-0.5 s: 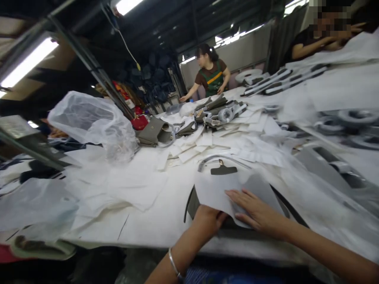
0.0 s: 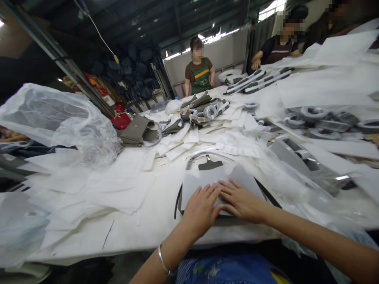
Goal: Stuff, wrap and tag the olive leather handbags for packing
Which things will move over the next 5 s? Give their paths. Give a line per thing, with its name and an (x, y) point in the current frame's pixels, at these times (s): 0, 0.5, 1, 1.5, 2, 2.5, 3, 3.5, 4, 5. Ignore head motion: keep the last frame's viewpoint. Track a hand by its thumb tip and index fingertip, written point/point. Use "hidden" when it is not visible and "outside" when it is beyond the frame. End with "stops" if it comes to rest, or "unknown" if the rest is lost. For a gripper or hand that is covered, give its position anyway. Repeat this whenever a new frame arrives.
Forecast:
thin white wrapping sheet: (219, 189) (218, 190) (216, 188) (216, 188) (215, 185) (214, 181) (209, 170) (208, 170) (209, 174) (217, 185)
left hand: (222, 207)/(220, 191) (211, 218)/(212, 197) (210, 214)/(212, 197) (211, 215)/(213, 197) (217, 201)/(208, 203) (212, 203)/(210, 185) (206, 181)/(203, 175) (205, 182)/(202, 180) (205, 182)/(201, 184) (217, 210)/(215, 186)
right hand: (222, 208)/(212, 191) (223, 208)/(212, 191) (225, 204)/(215, 195) (226, 204)/(215, 196) (227, 205)/(213, 191) (228, 206)/(219, 185) (225, 180)/(222, 172) (222, 174)/(226, 177) (221, 177)/(225, 179) (222, 178)/(225, 177)

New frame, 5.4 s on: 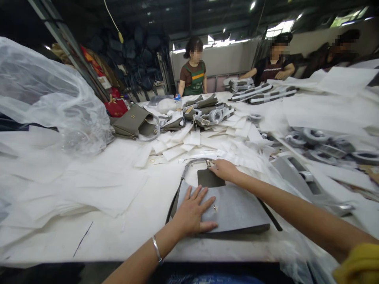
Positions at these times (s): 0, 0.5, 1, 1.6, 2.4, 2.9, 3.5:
thin white wrapping sheet: (220, 207) (218, 215) stops
white foam strip: hidden hidden hidden hidden (212, 141) (216, 140) (213, 210)
left hand: (216, 228)/(215, 199) (217, 230)/(215, 201) (215, 227)/(214, 208) (220, 240)/(227, 228) unknown
right hand: (211, 168)/(212, 168) (219, 198)/(208, 194) (226, 211)/(210, 208) (217, 209)/(219, 213) (209, 149)/(211, 140) (222, 142)/(216, 127) (226, 223)/(212, 211)

